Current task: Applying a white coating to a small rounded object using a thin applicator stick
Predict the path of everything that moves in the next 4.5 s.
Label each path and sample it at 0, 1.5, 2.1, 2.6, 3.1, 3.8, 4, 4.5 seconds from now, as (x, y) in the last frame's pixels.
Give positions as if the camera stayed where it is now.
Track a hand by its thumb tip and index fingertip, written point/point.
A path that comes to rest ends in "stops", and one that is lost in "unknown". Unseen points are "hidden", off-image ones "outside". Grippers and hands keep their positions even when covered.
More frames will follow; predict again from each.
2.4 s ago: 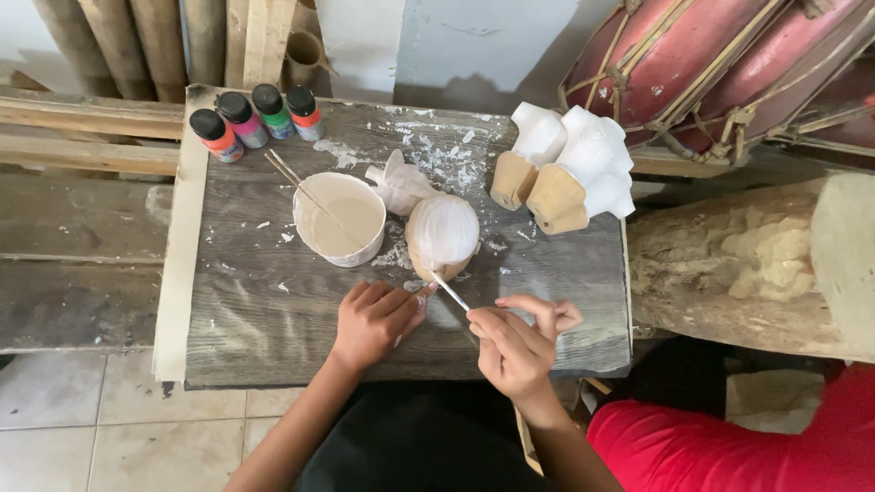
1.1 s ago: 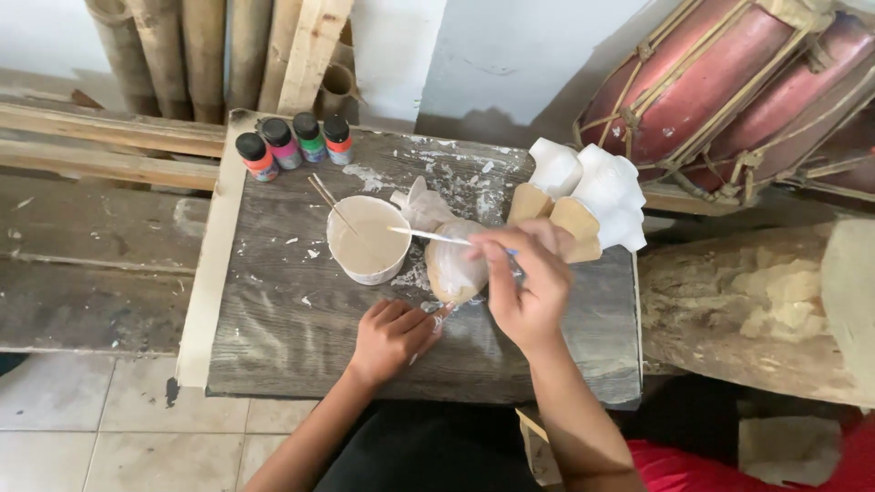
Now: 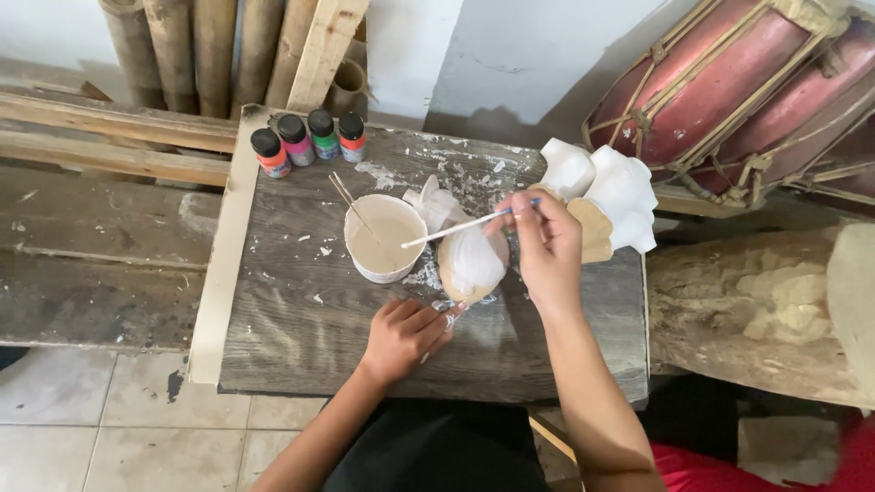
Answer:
thin white paintbrush with blue end: (468, 224) (535, 301) (539, 306) (527, 313) (532, 315) (530, 315) (529, 319) (546, 315)
left hand: (456, 325)/(448, 323) (455, 322)/(449, 320) (455, 325)/(449, 322) (458, 323)/(452, 320) (454, 322)/(450, 322) (457, 320)/(466, 311) stops
right hand: (518, 197)/(500, 207) (581, 303)/(556, 308) (582, 317)/(559, 315) (563, 325)/(544, 323) (566, 329)/(548, 325) (570, 333)/(549, 327) (565, 336)/(544, 332) (583, 337)/(560, 325)

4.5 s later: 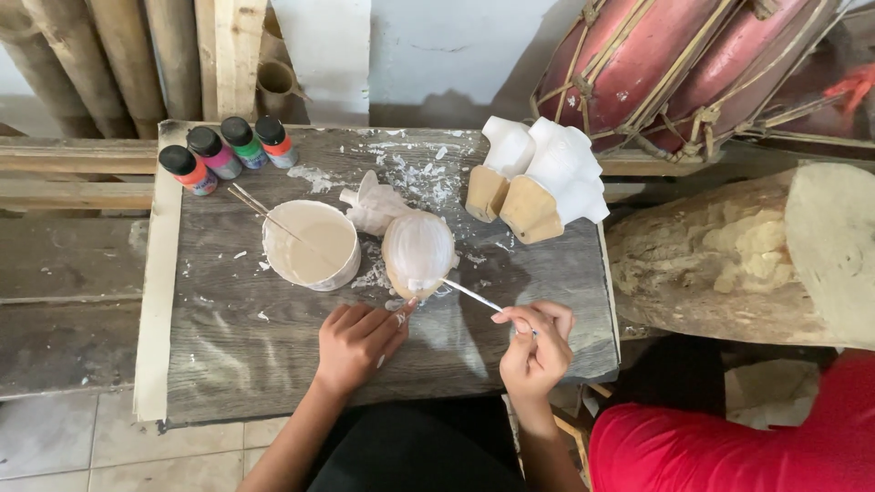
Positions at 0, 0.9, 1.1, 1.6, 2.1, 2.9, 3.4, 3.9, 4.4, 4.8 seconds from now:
thin white paintbrush with blue end: (487, 302) (474, 301) (468, 302) (456, 308) (464, 308) (480, 305) (487, 303) (487, 301) (465, 306) (457, 310)
left hand: (406, 316)/(412, 305) (403, 317)/(407, 314) stops
right hand: (524, 320)/(504, 310) (509, 316)/(491, 315) (504, 320)/(485, 317) (485, 317)/(468, 316) (499, 323)/(482, 320) (517, 323)/(497, 319) (523, 319)/(505, 313) (524, 316)/(504, 313) (496, 324)/(479, 324) (487, 328)/(468, 330)

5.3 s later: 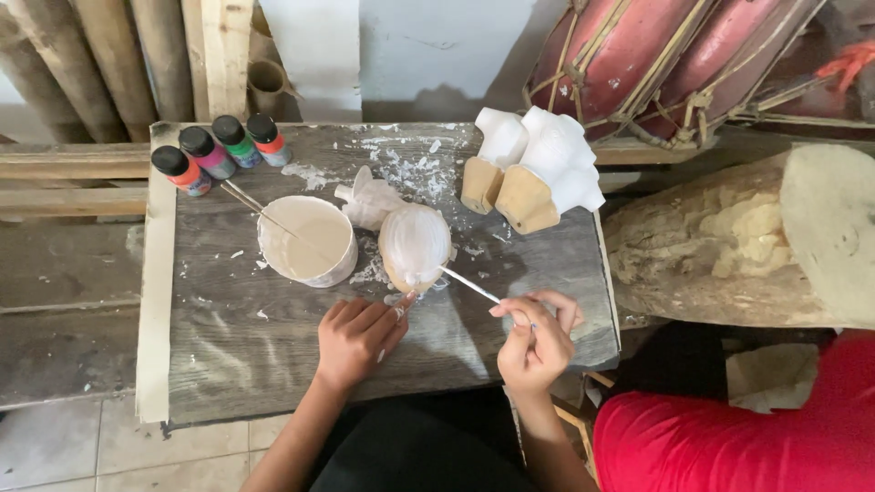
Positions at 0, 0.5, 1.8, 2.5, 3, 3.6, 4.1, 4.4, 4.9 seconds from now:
thin white paintbrush with blue end: (481, 292) (503, 279) (468, 175) (465, 221) (408, 248) (531, 244) (522, 255) (506, 247) (511, 254)
left hand: (404, 317)/(404, 313) (401, 318)/(400, 315) (400, 309)/(404, 299) (400, 305)/(404, 300) (401, 310)/(397, 310) (392, 311)/(379, 306) (424, 308)/(379, 286) (425, 303)/(381, 283) (424, 297)/(387, 285)
right hand: (520, 306)/(498, 304) (543, 289)/(520, 291) (506, 145)/(492, 166) (499, 191)/(486, 209) (410, 261)/(418, 271) (596, 244)/(575, 249) (573, 260)/(551, 263) (543, 243)/(522, 249) (553, 252)/(528, 256)

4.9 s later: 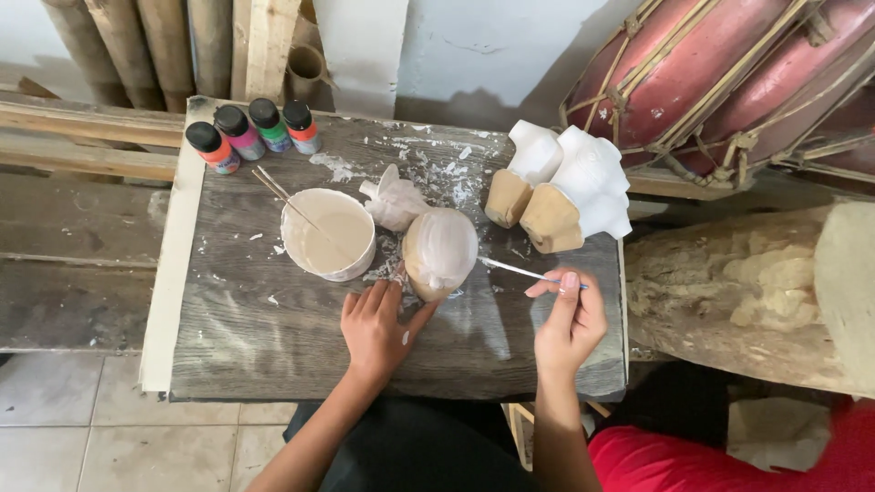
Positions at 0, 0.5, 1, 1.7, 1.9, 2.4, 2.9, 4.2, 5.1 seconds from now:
thin white paintbrush with blue end: (533, 275) (531, 284) (509, 286) (534, 270) (536, 279) (524, 281) (536, 286) hidden (486, 256)
rounded carved wooden puppet head, partly coated white: (439, 253) (440, 259) (443, 256) (446, 253) (445, 262) (447, 270) (440, 265) (421, 281) (425, 266)
left hand: (438, 304)/(402, 289) (431, 315)/(401, 318) (418, 307)/(403, 313) (411, 297)/(400, 303) (408, 299)/(396, 304) (430, 287)/(410, 303) (410, 271)/(406, 280) (395, 284)/(390, 301) (402, 290)/(392, 299)
right hand: (577, 279)/(550, 280) (576, 282)/(546, 287) (570, 282)/(542, 290) (580, 276)/(558, 275) (580, 285)/(556, 283) (556, 277)/(531, 285) (583, 284)/(553, 290) (345, 235)/(345, 245) (538, 228)/(517, 244)

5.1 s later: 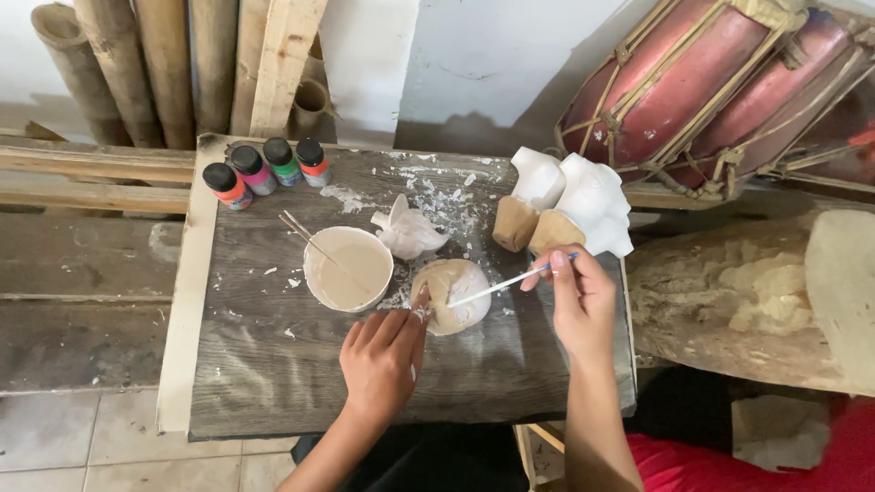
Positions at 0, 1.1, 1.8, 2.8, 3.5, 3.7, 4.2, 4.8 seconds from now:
thin white paintbrush with blue end: (509, 282) (508, 285) (508, 284) (508, 289) (506, 296) (499, 278) (510, 313) (522, 316)
left hand: (426, 317)/(416, 327) (418, 314)/(416, 324) (419, 315)/(427, 301) (416, 314)/(418, 315) stops
right hand: (558, 254)/(537, 270) (556, 265)/(534, 275) (555, 278)/(535, 281) (554, 272)/(529, 284) (547, 284)/(524, 291) (545, 269)/(523, 275) (553, 309)/(531, 310) (564, 313)/(538, 321)

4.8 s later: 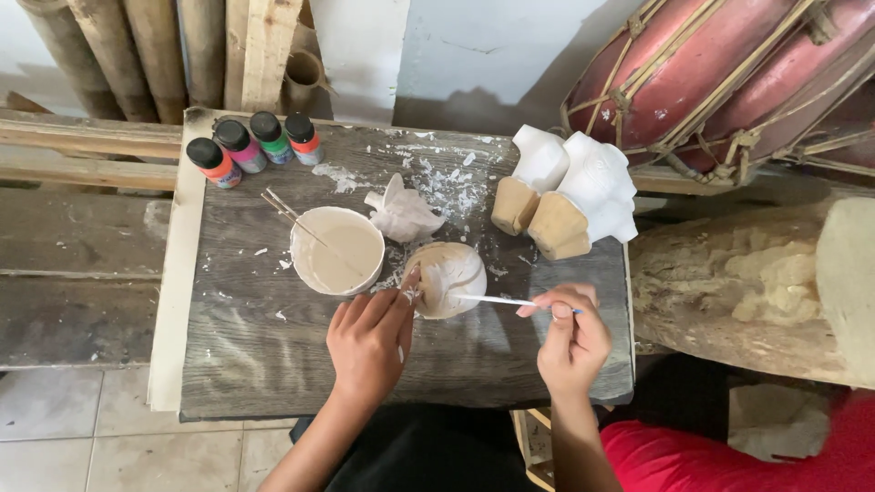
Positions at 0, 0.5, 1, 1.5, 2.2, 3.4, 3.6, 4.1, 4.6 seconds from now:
thin white paintbrush with blue end: (517, 302) (522, 303) (521, 322) (508, 327) (514, 321) (508, 294) (513, 292) (548, 293) (539, 306)
rounded carved wooden puppet head, partly coated white: (446, 279) (445, 281) (445, 280) (446, 282) (449, 282) (450, 291) (452, 291) (444, 305) (444, 314)
left hand: (406, 301)/(409, 299) (407, 300)/(410, 300) (411, 299)/(408, 305) (406, 302)/(406, 308) (410, 303)/(408, 305) (412, 317)/(420, 311) (415, 321)/(414, 322) (395, 339)/(410, 326) (394, 356)/(409, 350)
right hand: (560, 300)/(533, 307) (567, 302)/(539, 307) (559, 324)/(538, 323) (549, 333)/(524, 330) (552, 324)/(526, 328) (553, 293)/(531, 302) (558, 291)/(534, 303) (603, 295)/(579, 300) (586, 324)/(563, 318)

